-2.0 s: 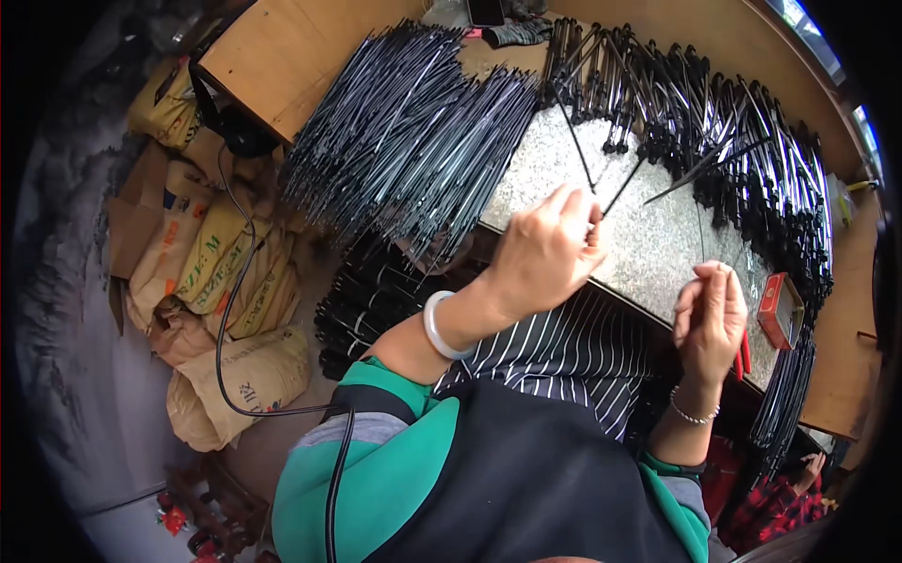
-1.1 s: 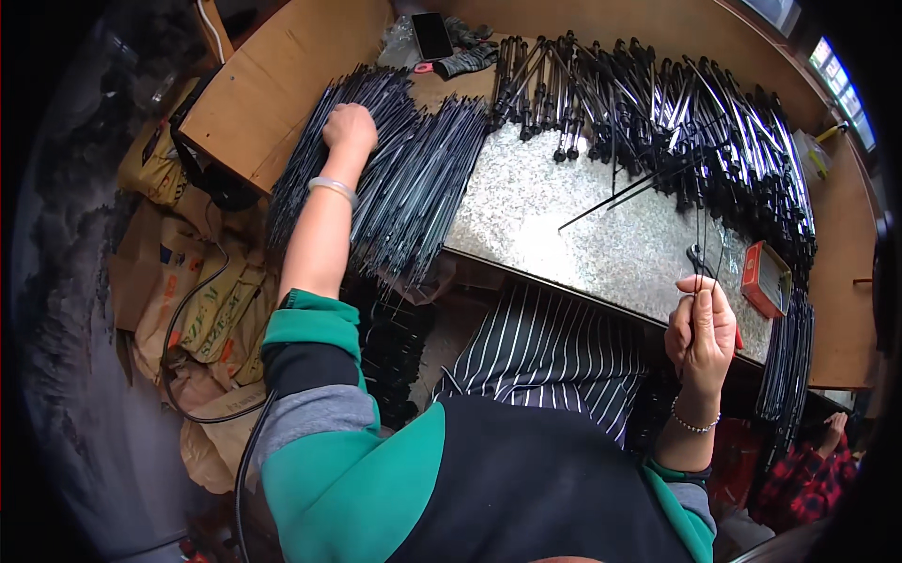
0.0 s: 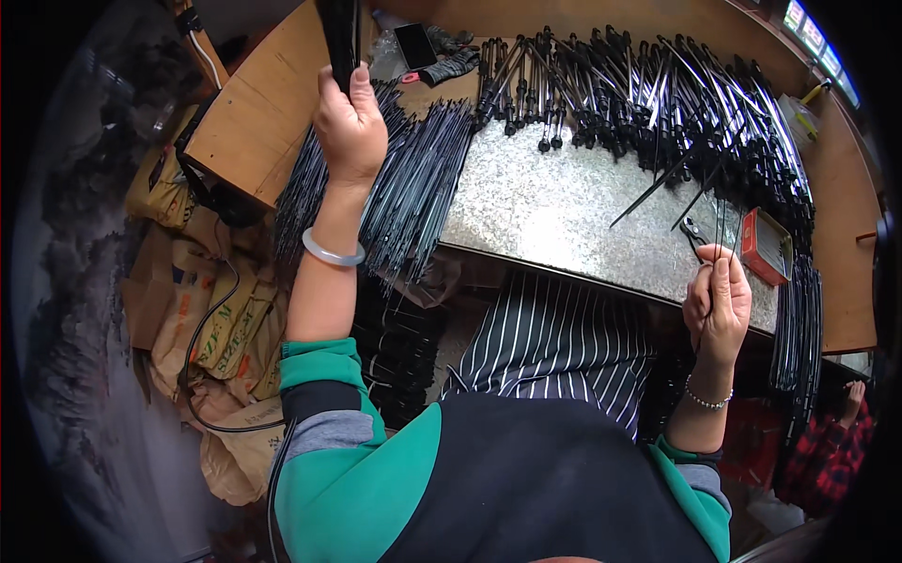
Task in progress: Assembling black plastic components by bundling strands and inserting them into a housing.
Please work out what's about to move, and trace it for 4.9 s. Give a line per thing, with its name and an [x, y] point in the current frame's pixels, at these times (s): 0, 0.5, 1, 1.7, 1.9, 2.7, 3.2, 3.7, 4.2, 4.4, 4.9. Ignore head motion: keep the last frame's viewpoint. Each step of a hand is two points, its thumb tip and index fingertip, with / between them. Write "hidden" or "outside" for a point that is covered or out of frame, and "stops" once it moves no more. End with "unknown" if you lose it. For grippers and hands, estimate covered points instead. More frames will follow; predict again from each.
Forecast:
bunch of black umbrella ribs: [705, 176] [724, 199] [772, 224] [748, 236] [747, 233] [731, 221] [722, 232] [664, 244] [762, 273] [759, 260] [728, 236]
handful of black metal ribs: [341, 49] [529, 135] [582, 238] [582, 238] [596, 245] [578, 228] [590, 236] [590, 236] [592, 231] [592, 222] [604, 252]
left hand: [365, 72]/[361, 76] [551, 76]/[539, 69] [566, 161]/[535, 131] [606, 345]/[617, 334] [622, 331]/[637, 354] [557, 332]/[554, 338] [503, 296]/[496, 314] [631, 289]/[625, 291] [615, 314]/[579, 309] [623, 311]/[583, 304] [582, 318]/[592, 338]
right hand: [721, 258]/[699, 249] [735, 281]/[713, 270] [769, 307]/[754, 276] [737, 298]/[726, 268] [732, 298]/[720, 269] [717, 293]/[707, 265] [708, 299]/[697, 267] [688, 311]/[667, 281] [752, 316]/[739, 282] [753, 310]/[739, 275] [700, 298]/[688, 274]

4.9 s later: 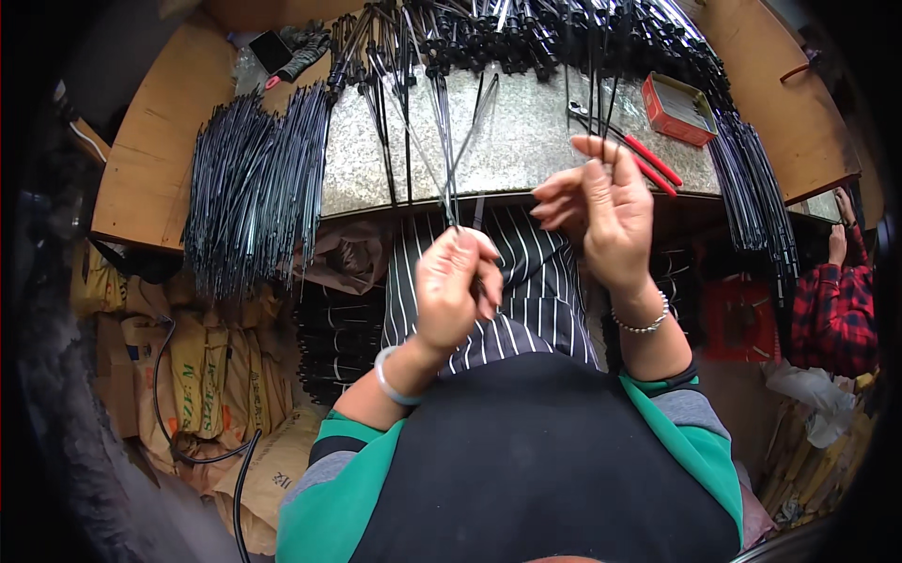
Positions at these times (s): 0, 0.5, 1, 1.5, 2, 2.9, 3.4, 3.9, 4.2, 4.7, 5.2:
bunch of black umbrella ribs: [599, 84] [553, 78] [613, 58] [613, 56] [577, 75] [584, 70] [401, 85] [570, 89] [574, 81] [570, 75] [546, 148]
handful of black metal ribs: [444, 148] [451, 130] [500, 135] [515, 131] hidden hidden hidden hidden hidden hidden hidden
single black umbrella rib: [383, 141] [378, 141] [374, 141] [363, 152] stops
left hand: [465, 232]/[490, 251] [492, 204]/[485, 213] [380, 166]/[360, 173] [531, 248]/[542, 277] [565, 106]/[506, 17] [508, 6]/outside [330, 10]/outside [558, 45]/outside [598, 60]/outside [462, 40]/[486, 29] [549, 121]/[554, 121]
right hand: [593, 161]/[572, 143] [587, 150]/[561, 134] [632, 138]/[614, 122] [622, 143]/[605, 134] [611, 173]/[592, 160] [649, 159]/[634, 158] [690, 157]/[679, 157] [619, 170]/[601, 173] [620, 197]/[582, 174] [668, 183]/[618, 161] [567, 235]/[571, 232]

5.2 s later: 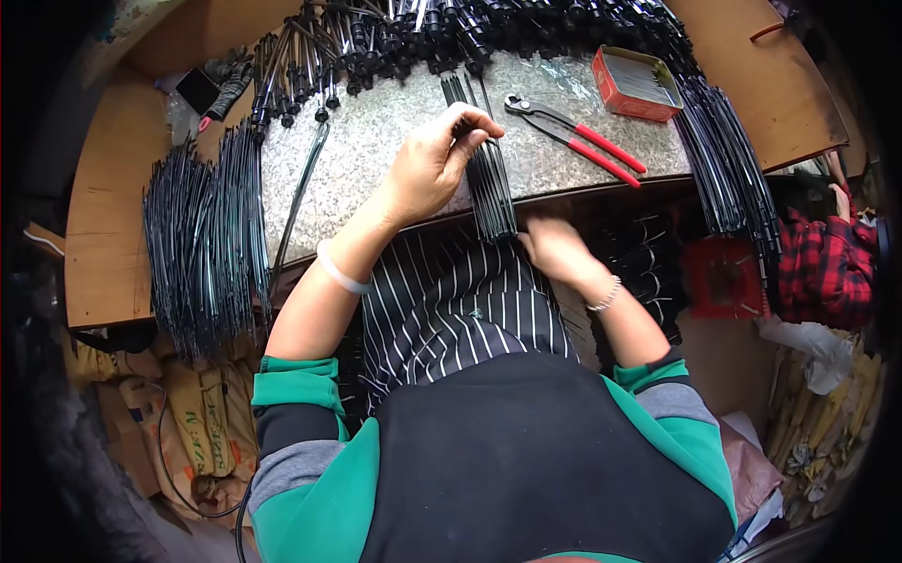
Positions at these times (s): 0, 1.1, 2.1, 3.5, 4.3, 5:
bunch of black umbrella ribs: [482, 162] [468, 150] [477, 156] [474, 152] [496, 192] [442, 288]
thin silver wire: hidden hidden [511, 157] [477, 168] [544, 247] [392, 409]
left hand: [481, 130]/[488, 128] [473, 165]/[521, 157] [487, 176]/[532, 166] [506, 197]/[518, 183] [490, 285]/[517, 173] [457, 372]/[476, 292]
right hand: [526, 235]/[530, 230] [570, 94]/[563, 73] [543, 168]/[533, 150] [522, 184]/[488, 163] [630, 77]/[631, 69] [548, 197]/[540, 184]

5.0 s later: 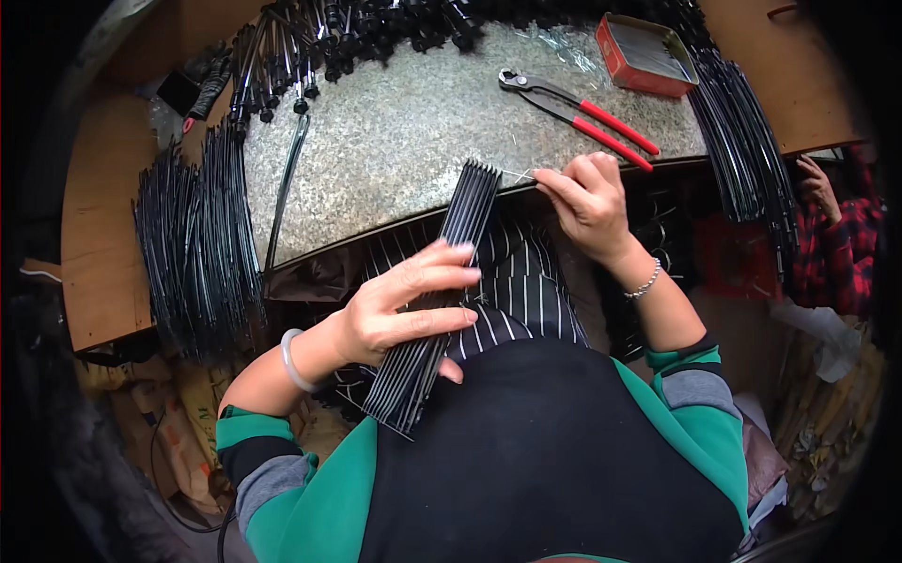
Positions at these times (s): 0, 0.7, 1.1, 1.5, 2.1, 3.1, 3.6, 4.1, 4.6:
bunch of black umbrella ribs: [434, 296] [433, 287] [434, 288] [432, 287] [405, 322] [536, 152] [487, 182] [443, 175] [427, 162]
thin silver wire: [388, 425] [370, 409] [365, 406] [355, 399] [325, 413] [503, 271] hidden hidden hidden
thin silver wire: [510, 173] [499, 174] [490, 177] [488, 175] [501, 217] [505, 87] [450, 107] [405, 93] [368, 87]
umbrella shaft with black hub: hidden hidden hidden hidden hidden [128, 24] [326, 244] [326, 232] [339, 211]
left hand: [454, 382]/[470, 301] [433, 340]/[458, 293] [431, 356]/[459, 300] [430, 352]/[454, 298] [436, 391]/[461, 310] unknown
right hand: [550, 183]/[541, 171] [542, 196]/[523, 176] [528, 198]/[506, 176] [521, 194]/[508, 176] [536, 264]/[518, 173] [512, 206]/[492, 200] [463, 247]/[448, 231] [428, 246]/[420, 237] [418, 233]/[413, 235]

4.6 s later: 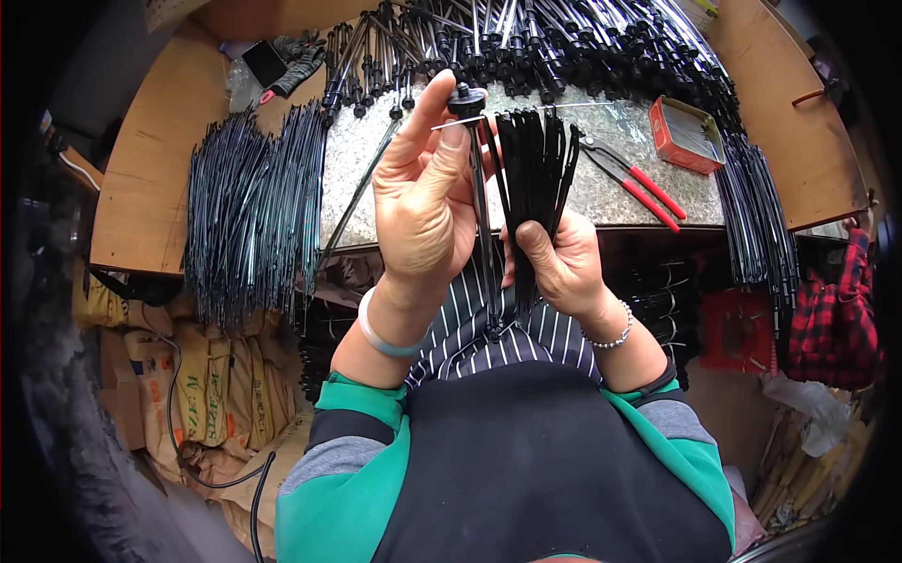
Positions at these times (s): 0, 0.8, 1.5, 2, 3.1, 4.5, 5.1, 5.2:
bunch of black umbrella ribs: [533, 180] [530, 187] [531, 182] [540, 184] [530, 193] [525, 208] [500, 202] [493, 210]
thin silver wire: [519, 111] [532, 132] [543, 123] [562, 141] [553, 144] [542, 158] [506, 181] [521, 182]
umbrella shaft with black hub: [479, 190] [500, 184] [513, 174] [527, 176] [516, 181] [520, 189] [489, 189] [488, 197]
left hand: [452, 134]/[438, 72] [481, 136]/[487, 92] [484, 115]/[525, 100] [513, 130]/[514, 104] [515, 148]/[513, 114] [477, 146]/[530, 124] [562, 197]/[546, 149] [551, 196]/[536, 157]
right hand: [519, 230]/[502, 236] [521, 218]/[496, 194] [525, 208]/[502, 186] [522, 204]/[529, 175] [531, 207]/[556, 172] [536, 215]/[535, 203] [515, 244]/[518, 212] [517, 261]/[536, 195]

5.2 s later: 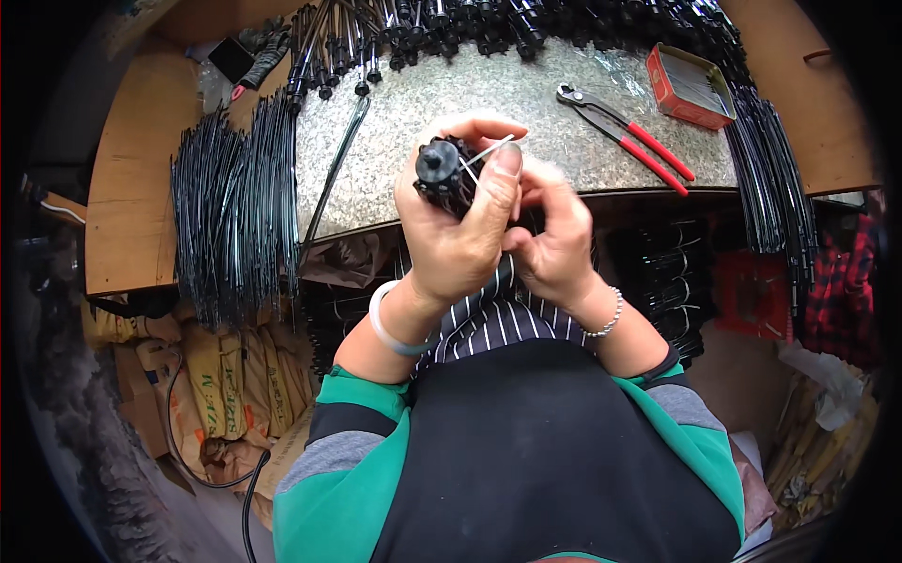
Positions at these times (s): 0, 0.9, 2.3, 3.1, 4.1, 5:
bunch of black umbrella ribs: [454, 190] [435, 179] [412, 194] [430, 198] [432, 173] [489, 40]
thin silver wire: [482, 155] [471, 155] [445, 174] [456, 176] hidden hidden
umbrella shaft with black hub: [447, 176] [434, 162] [411, 177] [429, 180] [433, 164] [480, 16]
red-handled pincers: [627, 134] [622, 126] [554, 255] [558, 232] [589, 151] [656, 126]
left hand: [519, 168]/[498, 122] [488, 145]/[498, 121] [473, 158]/[489, 135] [490, 170]/[495, 141] [489, 158]/[502, 109] [513, 73]/[456, 12]
right hand: [487, 246]/[509, 165] [634, 151]/[653, 138] [601, 364]/[568, 300] [592, 295]/[574, 196] [629, 194]/[638, 158] [478, 132]/[469, 52]

